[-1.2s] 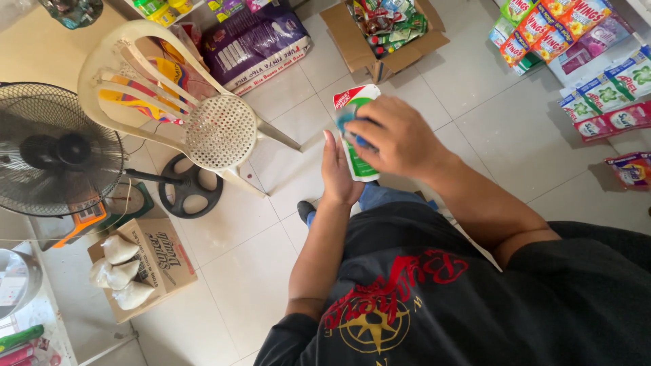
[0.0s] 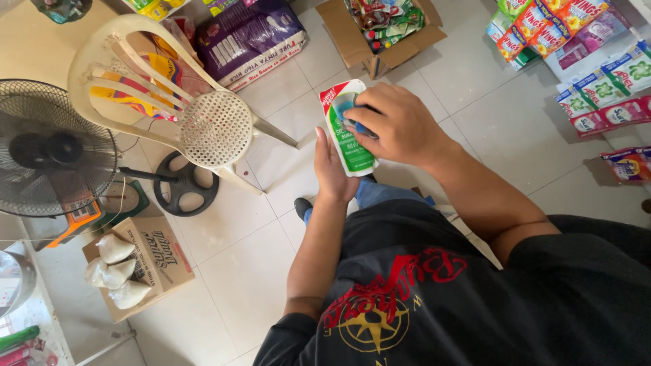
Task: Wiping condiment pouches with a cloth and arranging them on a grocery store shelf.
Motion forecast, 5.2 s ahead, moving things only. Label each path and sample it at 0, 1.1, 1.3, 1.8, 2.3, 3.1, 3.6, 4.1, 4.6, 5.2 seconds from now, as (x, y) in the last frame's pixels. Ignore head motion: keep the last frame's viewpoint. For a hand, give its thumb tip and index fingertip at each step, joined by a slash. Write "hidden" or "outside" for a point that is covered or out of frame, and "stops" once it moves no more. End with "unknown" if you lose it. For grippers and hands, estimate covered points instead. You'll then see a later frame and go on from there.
green and white vinegar pouch: (349, 128) (340, 131) (322, 130) (342, 130) (346, 131) (342, 130) (343, 129) (336, 131) (294, 168) (285, 204)
blue and grey cloth: (352, 115) (369, 103) (360, 133) (372, 118) (363, 108) (334, 153) (334, 151) (330, 153) (303, 191) (297, 220)
left hand: (314, 129)/(351, 117) (314, 139)/(338, 120) (299, 134)/(324, 103) (316, 134)/(339, 114) (321, 133)/(348, 121) (299, 131)/(345, 123) (296, 132)/(342, 121) (290, 136)/(334, 125) (258, 195)/(280, 156) (256, 243)/(269, 199)
right hand: (346, 127)/(349, 117) (359, 106)/(360, 89) (352, 135)/(351, 127) (358, 117)/(361, 109) (351, 117)/(359, 103) (336, 161)/(328, 153) (339, 161)/(330, 151) (330, 165)/(324, 151) (321, 203)/(293, 198) (322, 231)/(298, 234)

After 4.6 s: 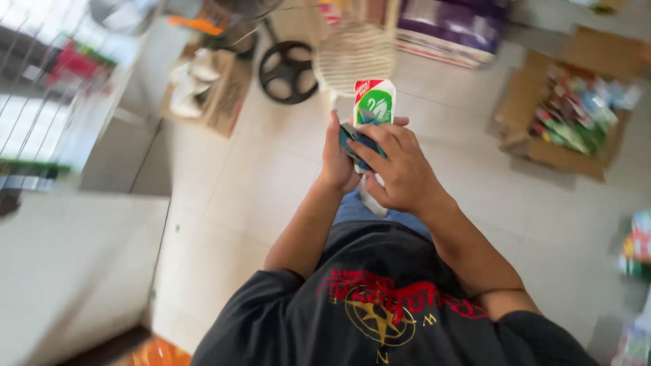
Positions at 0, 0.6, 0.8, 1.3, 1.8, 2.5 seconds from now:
green and white vinegar pouch: (372, 124) (337, 140) (372, 129) (498, 158) (532, 11) outside
blue and grey cloth: (359, 143) (333, 155) (370, 170) (539, 135) (555, 91) outside
left hand: (329, 113)/(374, 105) (291, 141)/(332, 125) (332, 122)/(385, 112) (491, 122)/(516, 146) (540, 32)/outside outside
right hand: (360, 166)/(347, 140) (338, 182)/(323, 165) (357, 196)/(356, 171) (519, 137)/(527, 130) (550, 74)/(557, 51) outside

